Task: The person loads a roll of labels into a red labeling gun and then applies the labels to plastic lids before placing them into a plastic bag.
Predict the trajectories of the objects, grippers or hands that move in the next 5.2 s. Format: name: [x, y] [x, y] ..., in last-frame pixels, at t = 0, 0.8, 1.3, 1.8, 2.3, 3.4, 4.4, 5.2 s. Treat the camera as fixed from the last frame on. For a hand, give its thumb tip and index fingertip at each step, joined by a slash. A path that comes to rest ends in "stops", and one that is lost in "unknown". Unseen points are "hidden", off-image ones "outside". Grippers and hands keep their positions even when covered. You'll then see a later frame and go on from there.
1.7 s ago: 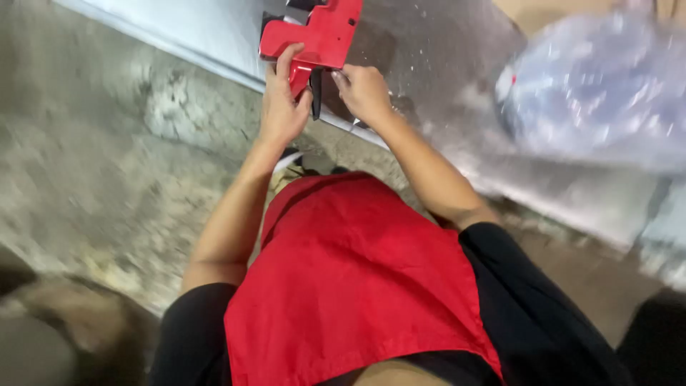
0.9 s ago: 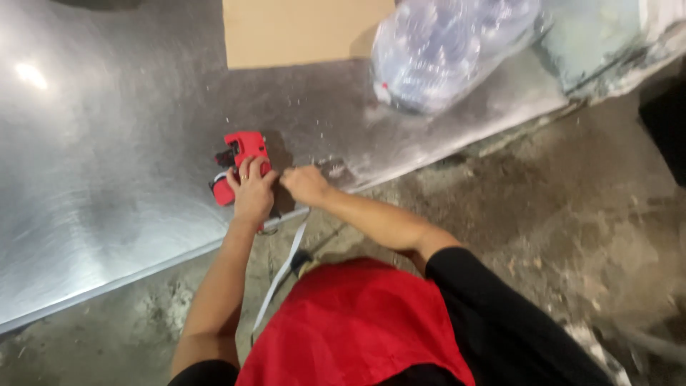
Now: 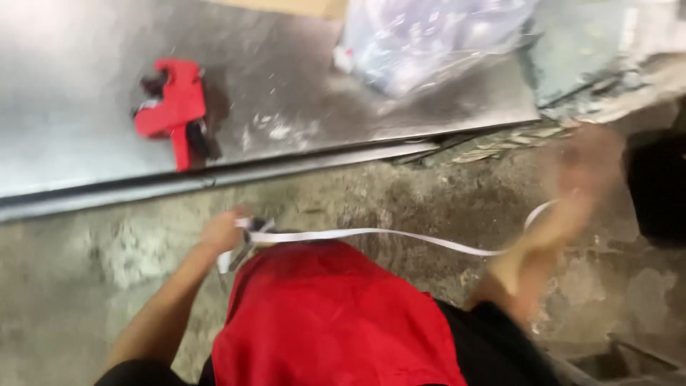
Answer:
red labeling gun: [175, 107] [175, 107] [175, 107] [175, 107] [175, 107] [223, 81] [198, 108] [205, 100]
white label backing strip: [375, 231] [359, 169] [338, 188] [264, 127] [124, 94] [190, 85] hidden hidden
left hand: [244, 226]/[252, 210] [339, 204]/[346, 144] [361, 152]/[348, 154] [269, 122]/[272, 96] [106, 78]/[112, 77] [159, 64]/[170, 72] [166, 77]/[211, 83] [184, 74]/[213, 80]
right hand: [471, 135]/[490, 106] [376, 173]/[388, 179] [324, 222]/[320, 202] [267, 141]/[268, 118] [153, 99]/[157, 76] [222, 109]/[221, 96] [181, 60]/[183, 62] [179, 54]/[180, 57]

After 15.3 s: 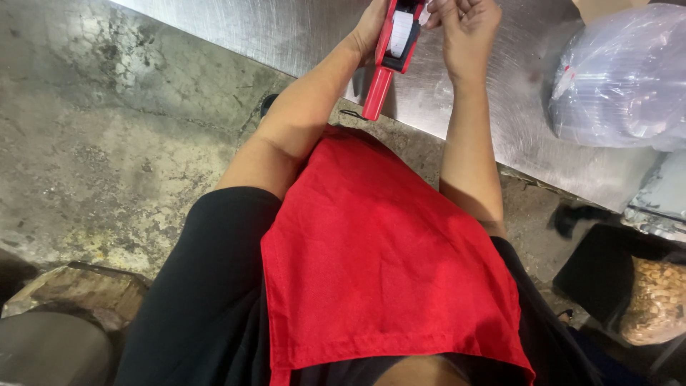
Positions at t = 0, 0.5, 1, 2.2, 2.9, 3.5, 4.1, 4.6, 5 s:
left hand: outside/[418, 16] outside/[419, 15] outside/[419, 14] outside/[421, 10] outside/[421, 12] outside/[421, 12] outside/[417, 13] outside/[418, 11] outside

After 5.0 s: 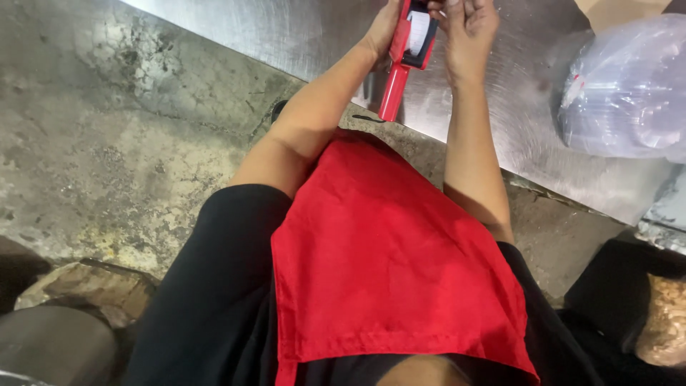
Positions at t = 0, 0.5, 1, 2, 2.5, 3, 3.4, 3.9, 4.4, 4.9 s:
left hand: outside/[431, 4] outside/[430, 14] outside/[429, 18] outside/[428, 8] outside/[429, 15] outside/[427, 22] outside/[428, 20] outside/[426, 20] outside/[428, 22] outside/[429, 11]

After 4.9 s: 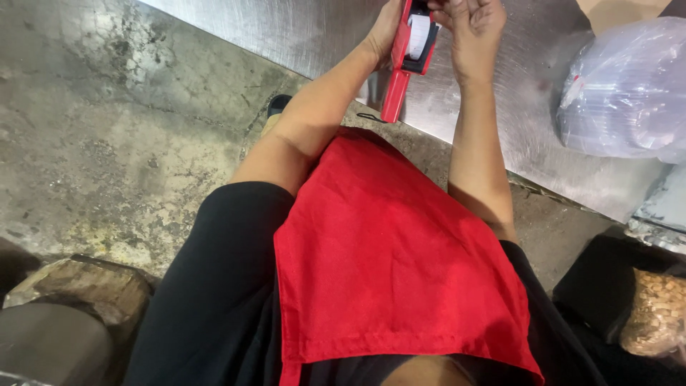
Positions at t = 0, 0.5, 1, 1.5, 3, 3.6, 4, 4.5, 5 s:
red labeling gun: [413, 40] [410, 42] [409, 42] [410, 42] [401, 48] [388, 46] [393, 47] [401, 49] [410, 49]
white label backing strip: hidden hidden hidden hidden [435, 25] [419, 42] [423, 41] [429, 36] [434, 31]
left hand: outside/[432, 10] outside/[426, 12] outside/[426, 19] outside/[427, 20] outside/[423, 25] outside/[411, 39] outside/[417, 33] outside/[420, 31] outside/[428, 24]
right hand: outside outside outside outside [527, 53]/[505, 31] [536, 89]/[510, 50] [546, 93]/[517, 44] [483, 32]/[476, 32] [460, 12]/[458, 9]

